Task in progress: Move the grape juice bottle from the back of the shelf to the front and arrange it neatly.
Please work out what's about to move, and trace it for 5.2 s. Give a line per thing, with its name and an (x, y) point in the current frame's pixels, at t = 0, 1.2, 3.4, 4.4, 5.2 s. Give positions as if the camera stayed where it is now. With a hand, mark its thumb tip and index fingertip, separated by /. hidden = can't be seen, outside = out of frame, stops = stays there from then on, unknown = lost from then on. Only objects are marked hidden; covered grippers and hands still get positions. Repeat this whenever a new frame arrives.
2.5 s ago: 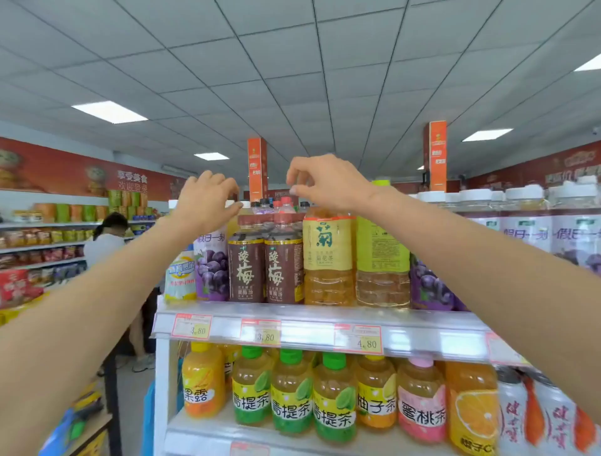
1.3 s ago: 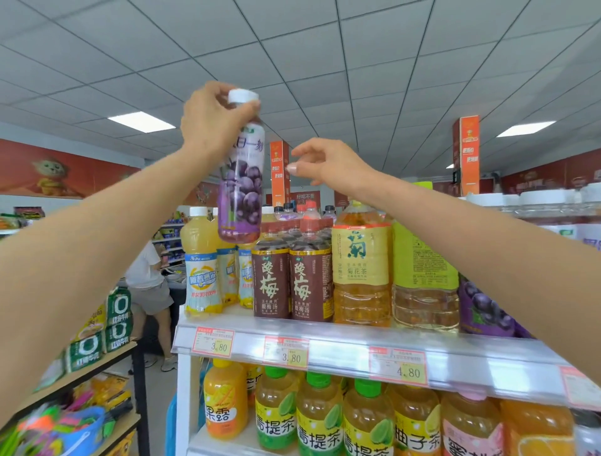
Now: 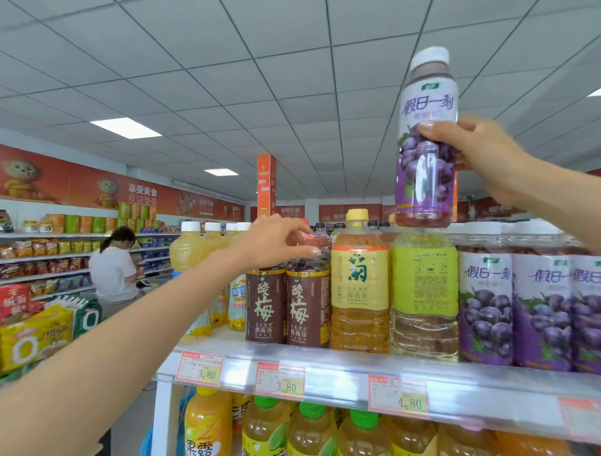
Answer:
purple grape juice bottle: (426, 141) (486, 156) outside outside outside
left hand: (320, 246)/(314, 229) (367, 271)/(349, 214) (450, 196)/(407, 158) outside outside/(582, 187)
right hand: (414, 128)/(413, 134) (476, 144)/(476, 145) outside outside outside

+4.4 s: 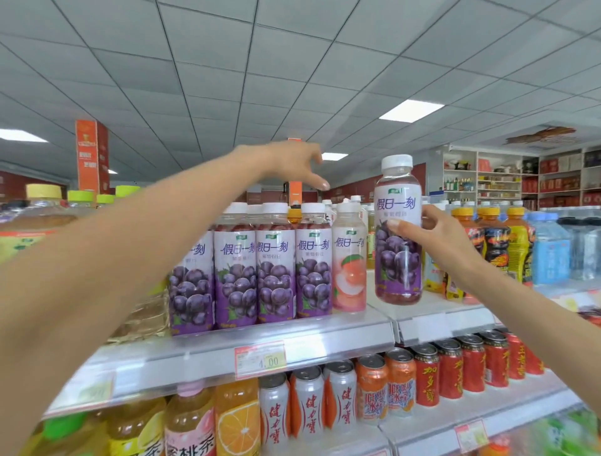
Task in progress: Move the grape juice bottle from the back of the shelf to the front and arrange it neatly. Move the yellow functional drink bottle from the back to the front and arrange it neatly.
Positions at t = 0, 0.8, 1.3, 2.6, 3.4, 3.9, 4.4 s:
purple grape juice bottle: (398, 231) (362, 210) (277, 162) (349, 115) (322, 169) (303, 188) (291, 208)
yellow and black energy drink bottle: (295, 218) (295, 218) hidden (295, 214) (282, 170) (245, 105) (211, 109)
left hand: (331, 185)/(321, 163) (257, 183)/(254, 174) (280, 134)/(266, 128) (299, 225)/(283, 221) (287, 129)/(268, 134) (248, 44)/(229, 50) (218, 47)/(197, 52)
right hand: (388, 222)/(395, 212) (352, 200)/(358, 192) (268, 156)/(275, 143) (334, 78)/(345, 71) (304, 141)/(313, 137) (291, 175)/(295, 168) (286, 214)/(289, 203)

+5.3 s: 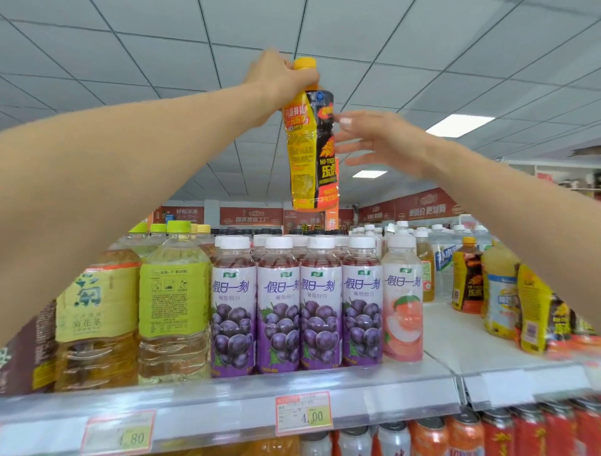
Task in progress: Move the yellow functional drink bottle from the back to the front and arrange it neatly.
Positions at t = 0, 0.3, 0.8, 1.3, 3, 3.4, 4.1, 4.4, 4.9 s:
yellow and black energy drink bottle: (312, 136) (366, 131) (490, 175) (480, 280) (466, 281) (474, 281) stops
pale yellow juice bottle with white cap: (502, 289) (502, 289) (502, 289) (502, 289) (502, 289) (502, 289) (504, 286) (492, 283) (493, 261)
left hand: (318, 74)/(299, 81) (372, 56)/(358, 75) (402, 203)/(390, 181) (371, 260)/(364, 230) (459, 301)/(434, 284) (479, 306)/(469, 305) (498, 332)/(491, 310) (497, 331)/(482, 306) (516, 286)/(456, 255)
right hand: (338, 126)/(331, 127) (352, 122)/(356, 119) (473, 162)/(491, 152) (455, 266)/(487, 254) (583, 329)/(579, 323) (597, 325)/(589, 320) (489, 238)/(493, 230) (472, 246)/(468, 239) (474, 202)/(473, 189)

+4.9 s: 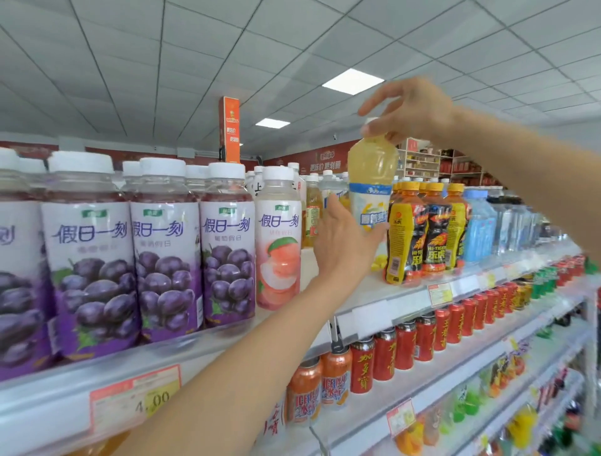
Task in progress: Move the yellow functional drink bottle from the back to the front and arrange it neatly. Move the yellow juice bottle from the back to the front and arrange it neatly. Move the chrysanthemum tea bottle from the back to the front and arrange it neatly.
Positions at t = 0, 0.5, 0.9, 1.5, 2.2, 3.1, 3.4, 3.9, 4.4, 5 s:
pale yellow juice bottle with white cap: (372, 193) (308, 246) hidden hidden hidden hidden hidden hidden hidden hidden
left hand: (389, 222)/(339, 193) (361, 278)/(306, 242) outside unknown
right hand: (359, 130)/(360, 115) (335, 134)/(327, 138) (100, 264)/(69, 255) outside outside outside outside outside outside outside

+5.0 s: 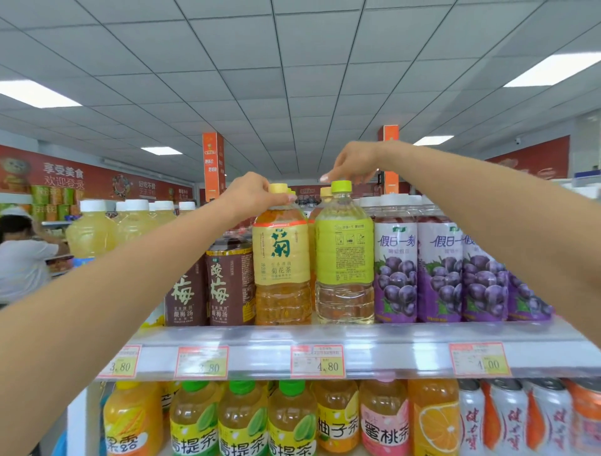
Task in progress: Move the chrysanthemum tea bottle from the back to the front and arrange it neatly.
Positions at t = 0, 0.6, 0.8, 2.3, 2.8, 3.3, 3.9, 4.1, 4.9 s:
chrysanthemum tea bottle with yellow cap: (282, 256) (281, 257) (282, 258) hidden (155, 245) (199, 258) (286, 228) (319, 219) (431, 147)
chrysanthemum tea bottle with yellow cap: (319, 214) (317, 224) (320, 207) hidden (280, 239) (282, 256) stops
right hand: (318, 179)/(336, 185) (320, 200)/(332, 190) (319, 172)/(330, 167) unknown

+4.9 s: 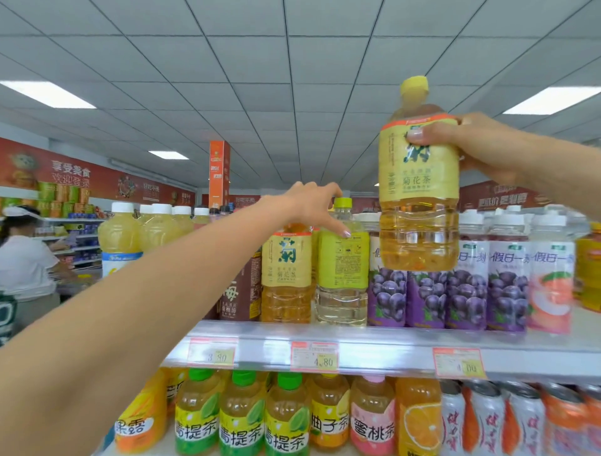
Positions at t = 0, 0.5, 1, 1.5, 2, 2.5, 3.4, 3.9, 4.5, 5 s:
chrysanthemum tea bottle with yellow cap: (419, 176) (421, 177) (413, 195) (398, 187) (412, 201) (410, 146) (335, 167) (334, 166) (332, 164) (344, 171)
chrysanthemum tea bottle with yellow cap: (286, 263) (286, 263) (286, 263) (287, 262) (286, 261) (285, 248) (286, 264) stops
left hand: (352, 234)/(342, 192) (351, 245)/(345, 195) (350, 221)/(336, 181) (303, 213)/(287, 222) (307, 210)/(279, 210) (303, 184)/(281, 199) (306, 210)/(283, 210) (348, 168)/(334, 169) (349, 168)/(331, 169) (355, 209)/(339, 201)
right hand: (407, 140)/(404, 146) (407, 142)/(410, 148) (402, 164)/(398, 162) (385, 154)/(388, 158) (402, 169)/(396, 165) (406, 113)/(410, 124) (327, 145)/(341, 139) (329, 146)/(335, 138) (324, 117)/(331, 120) (338, 125)/(353, 128)

